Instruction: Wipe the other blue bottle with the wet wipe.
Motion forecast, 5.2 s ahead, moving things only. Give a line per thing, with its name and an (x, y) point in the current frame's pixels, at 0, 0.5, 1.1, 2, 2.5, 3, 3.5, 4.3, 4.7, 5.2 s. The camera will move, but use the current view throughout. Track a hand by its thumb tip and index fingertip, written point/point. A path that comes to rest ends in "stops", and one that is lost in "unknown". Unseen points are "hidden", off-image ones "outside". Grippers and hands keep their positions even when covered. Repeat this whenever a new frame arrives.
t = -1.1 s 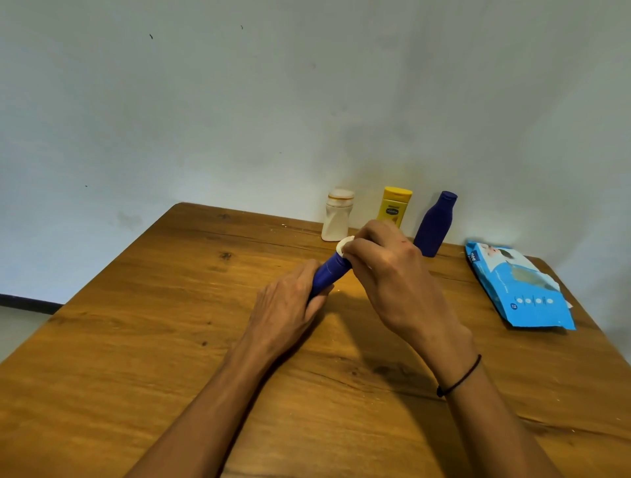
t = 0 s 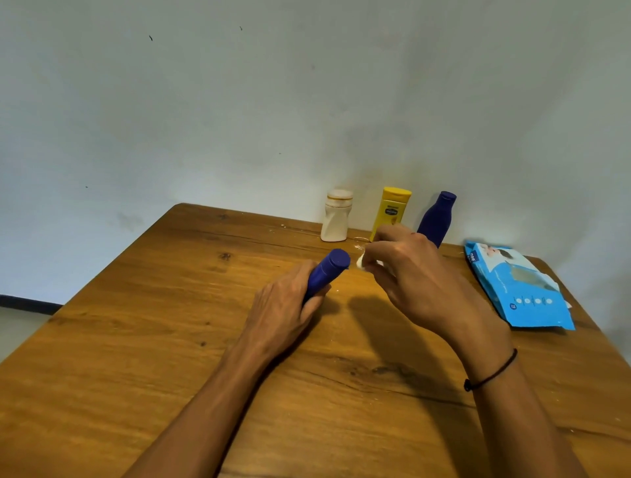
blue lotion bottle: (314, 284) (315, 284) (315, 283) (309, 283) (312, 275) (302, 272) (306, 275) (315, 282) (300, 275) (303, 280)
crumpled white wet wipe: (362, 262) (342, 257) (336, 252) (357, 251) (331, 270) (314, 275) (324, 275) (331, 261) (301, 292) (308, 276)
left hand: (326, 291)/(320, 275) (327, 293)/(323, 272) (329, 289)/(324, 276) (323, 287)/(321, 274) (319, 269)/(318, 259) (294, 254)/(312, 260) (289, 254)/(305, 256) (305, 258)/(323, 263) (287, 249)/(316, 257) (287, 253)/(315, 259)
right hand: (366, 264)/(360, 263) (347, 268)/(339, 259) (347, 247)/(344, 239) (365, 251)/(362, 241) (334, 277)/(329, 268) (325, 291)/(318, 282) (324, 276)/(328, 271) (333, 268)/(332, 264) (302, 294)/(305, 287) (317, 287)/(311, 282)

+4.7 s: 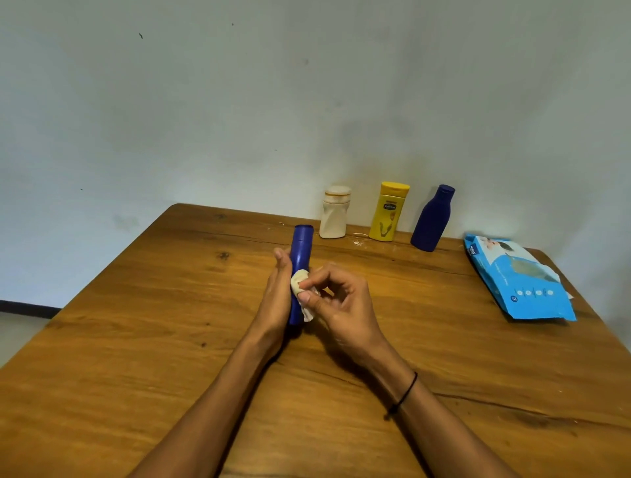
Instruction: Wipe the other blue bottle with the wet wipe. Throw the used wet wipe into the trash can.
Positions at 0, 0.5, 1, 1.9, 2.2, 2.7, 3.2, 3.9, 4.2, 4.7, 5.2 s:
blue lotion bottle: (299, 273) (302, 278) (287, 269) (299, 273) (296, 272) (284, 253) (275, 199) (281, 197) stops
crumpled white wet wipe: (301, 290) (307, 274) (300, 303) (307, 304) (326, 300) (326, 290) (328, 286) (328, 287) (329, 287) (321, 298) (226, 370)
left hand: (285, 247)/(314, 254) (285, 251)/(314, 256) (266, 250)/(301, 263) (289, 249)/(311, 258) (279, 248)/(304, 250) (277, 244)/(277, 233) (273, 194)/(269, 184) (278, 223)/(269, 199) (275, 234)/(257, 204) (322, 298)/(319, 270) (215, 363)/(223, 345)
right hand: (301, 292)/(304, 285) (316, 284)/(310, 279) (312, 314)/(305, 313) (314, 313)/(309, 313) (332, 303)/(329, 304) (331, 285)/(331, 279) (331, 281)/(330, 274) (330, 281)/(331, 275) (331, 280)/(332, 274) (321, 294)/(323, 287) (242, 360)/(243, 351)

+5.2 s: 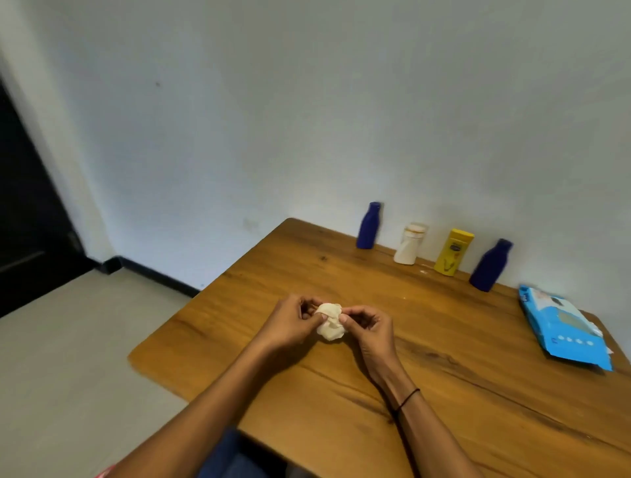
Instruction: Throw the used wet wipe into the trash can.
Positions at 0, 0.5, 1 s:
crumpled white wet wipe: (330, 321) (92, 420) (61, 466)
left hand: (326, 314)/(331, 305) (74, 425)/(88, 408) outside/(48, 461)
right hand: (339, 319)/(341, 314) (114, 407)/(106, 405) (71, 472)/(65, 456)

